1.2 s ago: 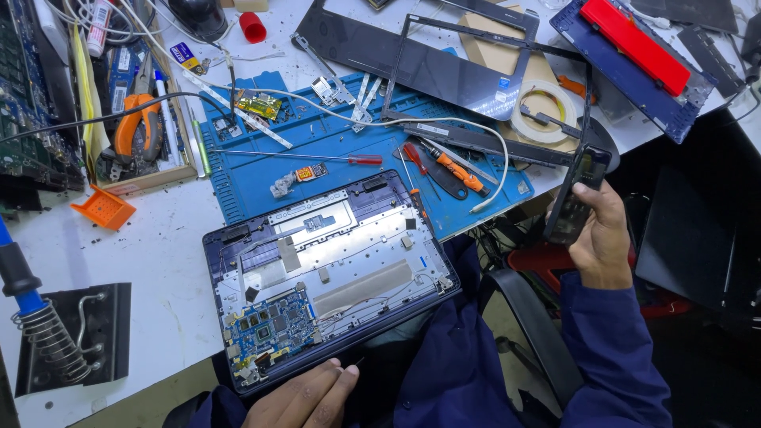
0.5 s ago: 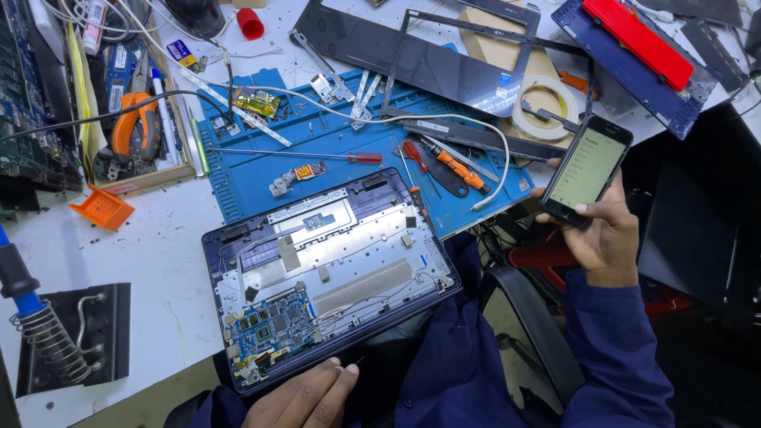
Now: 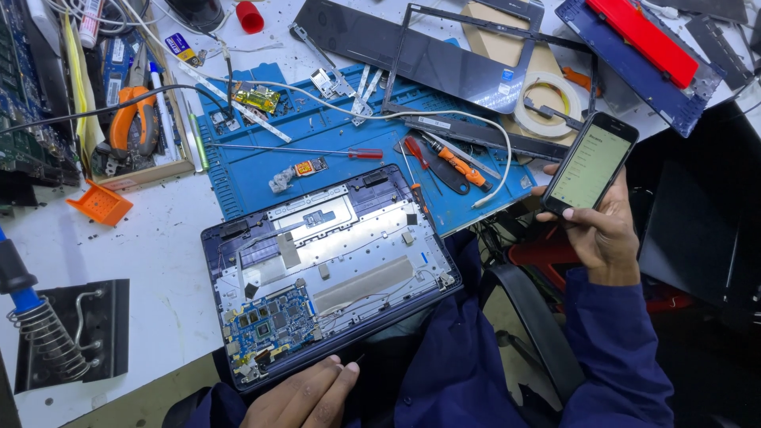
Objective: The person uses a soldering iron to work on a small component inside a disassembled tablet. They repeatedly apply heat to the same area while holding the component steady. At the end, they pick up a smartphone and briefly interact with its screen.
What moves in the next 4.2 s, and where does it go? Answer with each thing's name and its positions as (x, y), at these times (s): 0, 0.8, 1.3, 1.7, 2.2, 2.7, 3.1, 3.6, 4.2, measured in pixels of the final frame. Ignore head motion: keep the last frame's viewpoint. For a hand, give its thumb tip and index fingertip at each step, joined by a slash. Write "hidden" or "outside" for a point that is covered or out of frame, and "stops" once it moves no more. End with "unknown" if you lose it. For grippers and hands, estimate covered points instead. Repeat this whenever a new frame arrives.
black smartphone: (590, 166) (587, 168) (587, 170) (587, 172) (584, 175) stops
right hand: (564, 215)/(594, 145) (565, 217)/(591, 143) (560, 207)/(589, 150) (584, 196)/(587, 143) (594, 181)/(588, 144) (584, 182)/(583, 146) (584, 185)/(584, 147) (593, 178)/(585, 152) (602, 174)/(587, 152)

